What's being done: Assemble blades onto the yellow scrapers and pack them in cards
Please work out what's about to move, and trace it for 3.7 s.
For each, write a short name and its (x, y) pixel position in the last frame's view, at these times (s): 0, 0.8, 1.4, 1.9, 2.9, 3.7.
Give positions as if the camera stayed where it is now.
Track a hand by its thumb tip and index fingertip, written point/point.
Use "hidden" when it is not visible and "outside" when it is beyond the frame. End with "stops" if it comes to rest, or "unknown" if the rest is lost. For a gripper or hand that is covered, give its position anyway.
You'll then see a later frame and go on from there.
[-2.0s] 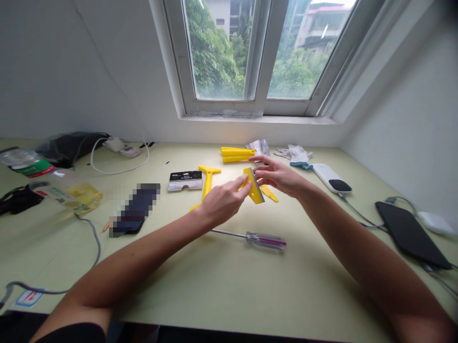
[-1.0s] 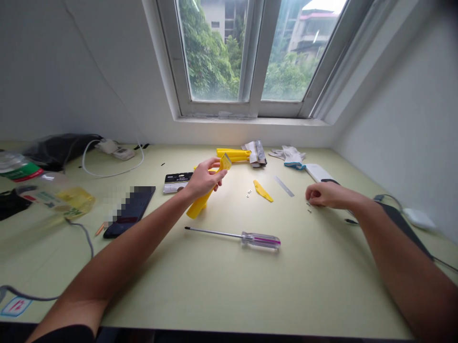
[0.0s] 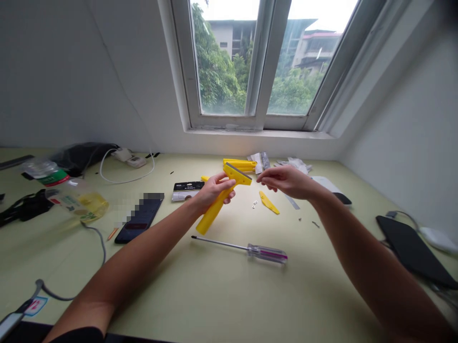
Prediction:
purple-handled screwdriver: (248, 250) (248, 250) (248, 250) (249, 252) (293, 164) (293, 166)
small dark screw: (258, 182) (248, 181) (248, 183) hidden hidden hidden
left hand: (237, 182)/(239, 177) (242, 186)/(242, 178) (244, 191)/(243, 180) (228, 177)/(220, 170) stops
right hand: (262, 183)/(258, 185) (249, 183)/(249, 185) (247, 184)/(253, 178) (265, 259)/(262, 242) (302, 163)/(308, 161) (299, 163)/(305, 163)

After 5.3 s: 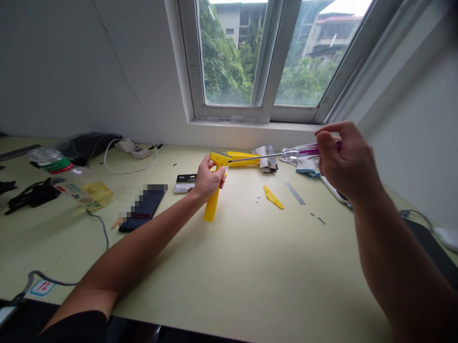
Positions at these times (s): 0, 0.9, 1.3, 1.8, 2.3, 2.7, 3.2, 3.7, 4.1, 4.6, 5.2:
yellow scraper with blade: (215, 189) (215, 187) (215, 188) (214, 187) (215, 187) (214, 187) (212, 186) (212, 183) (219, 187) (223, 188) (230, 195)
purple-handled screwdriver: (284, 154) (283, 152) (282, 152) (278, 151) (284, 152) (276, 154) (275, 156) (250, 203) (241, 224) stops
small silver nut: hidden hidden hidden hidden hidden hidden (257, 201) (256, 200) (256, 200) (255, 200) (253, 179)
left hand: (227, 167)/(220, 161) (229, 165)/(220, 162) (228, 166)/(220, 163) (227, 165)/(218, 161) (228, 166)/(218, 162) (227, 165)/(217, 162) (223, 163)/(215, 158) (220, 160)/(214, 157) (226, 168)/(228, 161) (232, 170)/(224, 166) (247, 177)/(244, 175)
right hand: (313, 143)/(316, 135) (307, 149)/(312, 129) (303, 151)/(308, 128) (300, 149)/(305, 133) (298, 154)/(308, 128) (296, 155)/(299, 139) (294, 157)/(296, 150) (258, 227)/(254, 216) (246, 227)/(247, 221) (259, 200)/(257, 204) (255, 179)/(257, 181)

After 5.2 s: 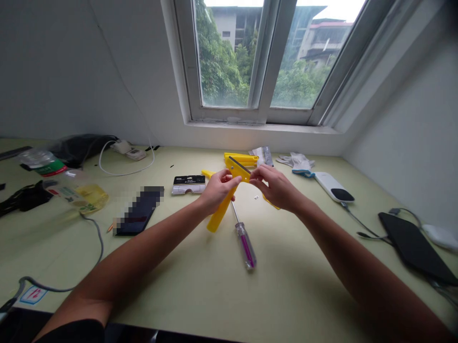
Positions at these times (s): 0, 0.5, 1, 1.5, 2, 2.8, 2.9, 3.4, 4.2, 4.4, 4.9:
yellow scraper with blade: (228, 196) (226, 199) (228, 199) (233, 177) (218, 187) (224, 196) (225, 196) (225, 200) (213, 183) (212, 183) (218, 188)
purple-handled screwdriver: (239, 225) (239, 225) (239, 225) (239, 225) (239, 225) (239, 225) (239, 225) (239, 225) (237, 224) (240, 219) (304, 171)
small dark screw: (309, 215) (309, 215) (309, 215) (309, 215) (308, 215) (248, 169) (248, 170) (249, 167) hidden hidden hidden
left hand: (245, 178)/(241, 177) (248, 180)/(245, 181) (246, 182)/(238, 173) (235, 183)/(244, 176) (236, 176)/(239, 167) (242, 177)/(240, 171) (243, 178)/(242, 172) (246, 182)/(244, 176) (222, 165)/(220, 160) (222, 164)/(219, 159) (231, 169)/(228, 163)
right hand: (252, 180)/(254, 182) (248, 181)/(253, 176) (250, 180)/(252, 168) (279, 179)/(281, 182) (312, 218)/(311, 216) (250, 173)/(248, 174) (250, 173)/(248, 175) (247, 174)/(251, 173) (252, 261)/(234, 241) (259, 244)/(245, 237) (335, 143)/(332, 147)

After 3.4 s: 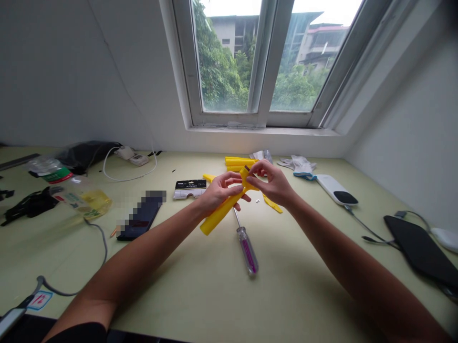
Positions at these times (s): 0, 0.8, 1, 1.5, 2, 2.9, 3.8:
yellow scraper with blade: (226, 204) (214, 187) (213, 188) (219, 193) (221, 195) (217, 192) (214, 191)
purple-handled screwdriver: (240, 228) (239, 229) (241, 223) (303, 175) (298, 155) (280, 153) (277, 153)
left hand: (246, 186)/(245, 181) (223, 170)/(220, 165) (223, 169)/(220, 163) (231, 174)/(229, 168) (233, 175)/(230, 170) (228, 172)/(223, 168) (225, 169)/(219, 166)
right hand: (247, 178)/(251, 177) (254, 267)/(236, 246) (260, 249)/(247, 242) (332, 147)/(329, 151) (346, 136)/(337, 140) (308, 151)/(312, 126) (297, 152)/(300, 136)

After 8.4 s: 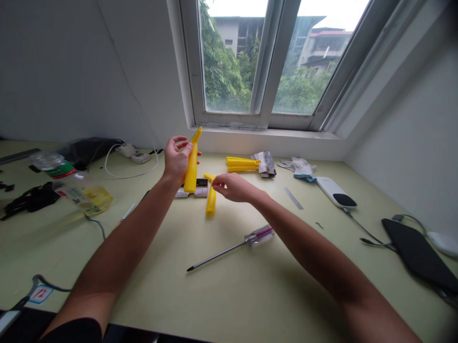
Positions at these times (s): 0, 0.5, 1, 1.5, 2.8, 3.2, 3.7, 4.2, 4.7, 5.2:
yellow scraper with blade: (192, 164) (188, 162) (190, 163) (193, 165) (248, 200) (238, 201) (244, 166) (245, 169) (243, 172) (242, 172)
black and white packaging card: (199, 187) (197, 186) (204, 160) (220, 189) (240, 169) (239, 168) (255, 133) (263, 164) stops
left hand: (193, 144)/(186, 139) (191, 141)/(182, 136) (192, 143)/(179, 140) (190, 147)/(179, 146) (226, 157)/(225, 153) (231, 162)/(230, 158) (213, 150)/(212, 143) (223, 167)/(224, 168) (222, 187)/(219, 186) (220, 192)/(217, 186)
right hand: (215, 188)/(214, 191) (196, 185)/(199, 184) (207, 156)/(209, 160) (231, 179)/(233, 183) (254, 162)/(255, 163) (245, 169)/(244, 160) (264, 135)/(270, 134) (274, 166)/(271, 161) (261, 179)/(266, 171) (260, 173)/(268, 169)

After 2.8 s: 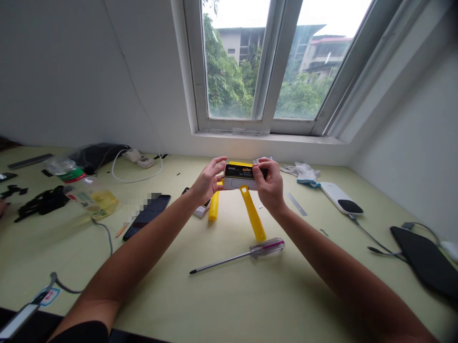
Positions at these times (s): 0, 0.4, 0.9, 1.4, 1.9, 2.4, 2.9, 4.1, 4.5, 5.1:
yellow scraper with blade: (249, 205) (239, 206) (246, 171) (247, 174) stops
yellow scraper body: (214, 205) (214, 205) (214, 205) (214, 205) (212, 203) (213, 203) (217, 197) (232, 194) (233, 195) (237, 202)
black and white packaging card: (241, 175) (240, 174) (255, 140) (265, 169) stops
steel scraper blade: (298, 204) (298, 204) (298, 204) (298, 204) (298, 204) (298, 204) (298, 204) hidden (292, 202) (271, 184)
left hand: (228, 163)/(227, 159) (233, 168)/(232, 163) (215, 155)/(214, 149) (225, 172)/(227, 173) (224, 192)/(221, 191) (223, 196)/(220, 191) (223, 191)/(221, 186) (240, 189)/(232, 186) (242, 193)/(233, 188) (245, 208)/(246, 196)
right hand: (256, 168)/(256, 168) (246, 175)/(246, 165) (265, 140)/(271, 140) (276, 171)/(274, 166) (264, 184)/(268, 176) (263, 178)/(270, 174) (270, 208)/(271, 202) unknown

